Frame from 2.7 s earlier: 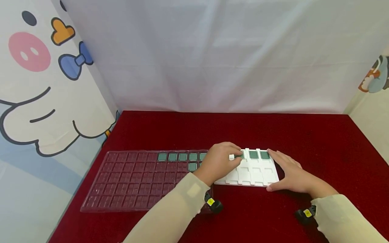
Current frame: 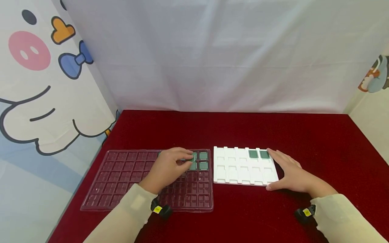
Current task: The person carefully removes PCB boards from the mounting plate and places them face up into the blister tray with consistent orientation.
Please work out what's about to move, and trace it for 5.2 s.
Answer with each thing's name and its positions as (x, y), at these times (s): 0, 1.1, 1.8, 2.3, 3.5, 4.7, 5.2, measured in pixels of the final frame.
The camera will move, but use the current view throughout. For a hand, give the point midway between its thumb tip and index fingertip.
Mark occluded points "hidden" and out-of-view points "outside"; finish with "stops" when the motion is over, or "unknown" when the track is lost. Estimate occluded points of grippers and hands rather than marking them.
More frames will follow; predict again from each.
small green square PCB: (190, 158) (182, 166) stops
left hand: (191, 158) (184, 164) (183, 165) (183, 164) (186, 164) (205, 164) (222, 164)

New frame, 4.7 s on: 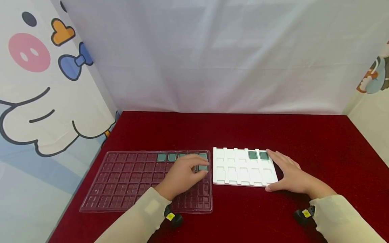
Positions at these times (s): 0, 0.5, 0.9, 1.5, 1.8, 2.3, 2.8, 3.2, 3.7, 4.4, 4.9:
left hand: (205, 165) (221, 165) (229, 164) (240, 162) (245, 160) (252, 153) (257, 149) (257, 150) (254, 152) (247, 157) (246, 158)

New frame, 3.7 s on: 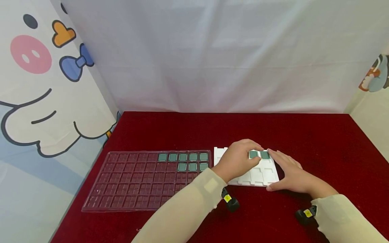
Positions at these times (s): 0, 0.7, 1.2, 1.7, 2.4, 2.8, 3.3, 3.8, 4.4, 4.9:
left hand: (255, 152) (248, 156) (247, 157) (248, 155) (249, 153) stops

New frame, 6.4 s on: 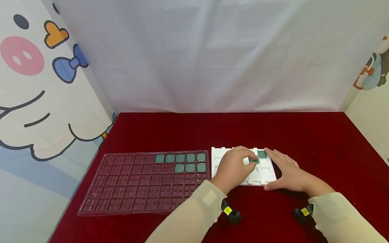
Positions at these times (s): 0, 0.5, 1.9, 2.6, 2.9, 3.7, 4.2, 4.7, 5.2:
small green square PCB: (254, 161) (250, 164) (235, 176) (221, 174) (217, 171) (206, 169) (200, 166) (192, 164) (187, 163)
left hand: (249, 158) (246, 161) (232, 175) (220, 173) (216, 172) (206, 169) (200, 166) (193, 164) (187, 163)

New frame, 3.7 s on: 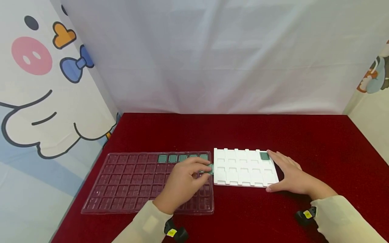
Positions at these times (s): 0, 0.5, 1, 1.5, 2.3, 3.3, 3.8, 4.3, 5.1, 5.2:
small green square PCB: (208, 169) (202, 166) (194, 165) (189, 163) (181, 163) (171, 164) (171, 166) stops
left hand: (208, 170) (202, 167) (195, 165) (189, 163) (182, 163) (172, 163) (172, 165) stops

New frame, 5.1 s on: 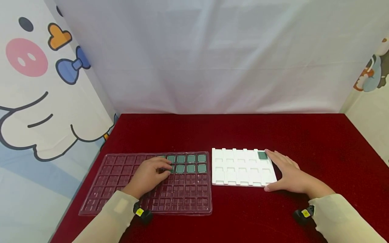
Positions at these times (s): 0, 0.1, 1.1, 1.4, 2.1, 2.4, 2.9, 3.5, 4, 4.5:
left hand: (171, 168) (171, 168) (175, 165) (179, 164) (190, 162) (195, 161) (200, 160) (210, 156) (216, 155) (225, 154)

